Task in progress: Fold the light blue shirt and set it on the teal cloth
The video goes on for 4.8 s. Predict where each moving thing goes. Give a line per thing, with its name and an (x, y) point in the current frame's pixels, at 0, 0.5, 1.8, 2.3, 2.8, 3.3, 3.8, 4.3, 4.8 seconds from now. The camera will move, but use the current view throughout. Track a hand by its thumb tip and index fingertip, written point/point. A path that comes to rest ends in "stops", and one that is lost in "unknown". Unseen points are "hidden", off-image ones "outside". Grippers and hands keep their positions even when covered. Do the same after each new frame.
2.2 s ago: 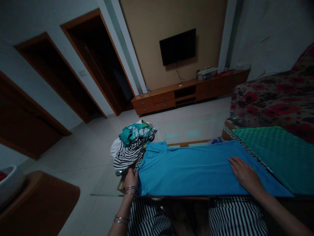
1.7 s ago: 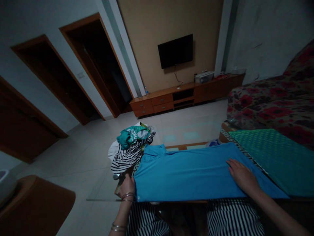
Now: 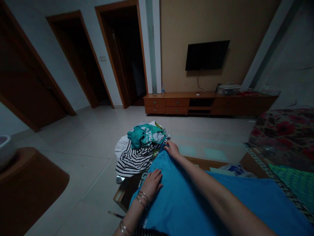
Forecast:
light blue shirt: (206, 203) (226, 209) (233, 214) (235, 214) (236, 216) (241, 219) (240, 219) (229, 207) (229, 207)
left hand: (161, 184)/(164, 176) (159, 186)/(163, 180) (154, 172)/(158, 171) (154, 174)/(155, 175) (162, 196)/(162, 191) (157, 195)/(159, 196) (158, 192)/(162, 187) (174, 182)/(171, 171) (175, 182)/(173, 171)
right hand: (165, 147)/(166, 146) (178, 217)/(181, 206) (184, 189)/(182, 182) (190, 188)/(188, 188) (193, 192)/(189, 187) (192, 188)/(189, 188) (196, 187)/(190, 184) (195, 175)/(189, 170) (195, 175)/(191, 170)

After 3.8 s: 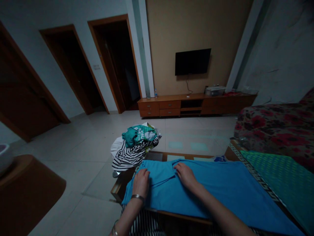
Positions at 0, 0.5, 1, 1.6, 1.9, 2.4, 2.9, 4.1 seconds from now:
light blue shirt: (206, 187) (201, 182) (201, 182) (201, 182) (201, 182) (201, 182) (201, 182) (241, 179)
left hand: (147, 178)/(151, 174) (161, 170)/(159, 162) (163, 171)/(162, 162) (160, 170)/(159, 161) (160, 170)/(157, 161) (162, 170)/(159, 161) (164, 163)/(162, 158) (246, 158)/(246, 156)
right hand: (177, 171)/(173, 170) (178, 163)/(174, 159) (178, 163)/(176, 159) (222, 155)/(217, 151) (235, 161)/(232, 156) (229, 167)/(228, 160) (270, 193)/(265, 185) (287, 209)/(283, 195)

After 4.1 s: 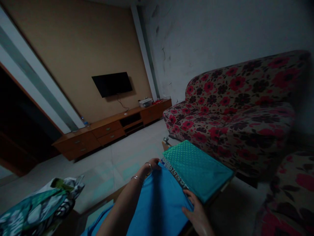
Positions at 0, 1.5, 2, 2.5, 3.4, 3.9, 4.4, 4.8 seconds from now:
light blue shirt: (152, 206) outside outside outside outside outside outside outside
left hand: (161, 170)/(162, 166) (79, 187)/(84, 180) unknown
right hand: (185, 209)/(183, 193) outside unknown

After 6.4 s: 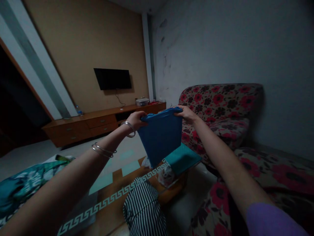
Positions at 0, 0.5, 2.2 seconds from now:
light blue shirt: (162, 135) (189, 144) (173, 149)
left hand: (146, 125)/(147, 119) (179, 134)/(180, 129) (156, 142)/(155, 138)
right hand: (173, 115)/(171, 111) (196, 124)/(195, 120) (181, 130)/(180, 129)

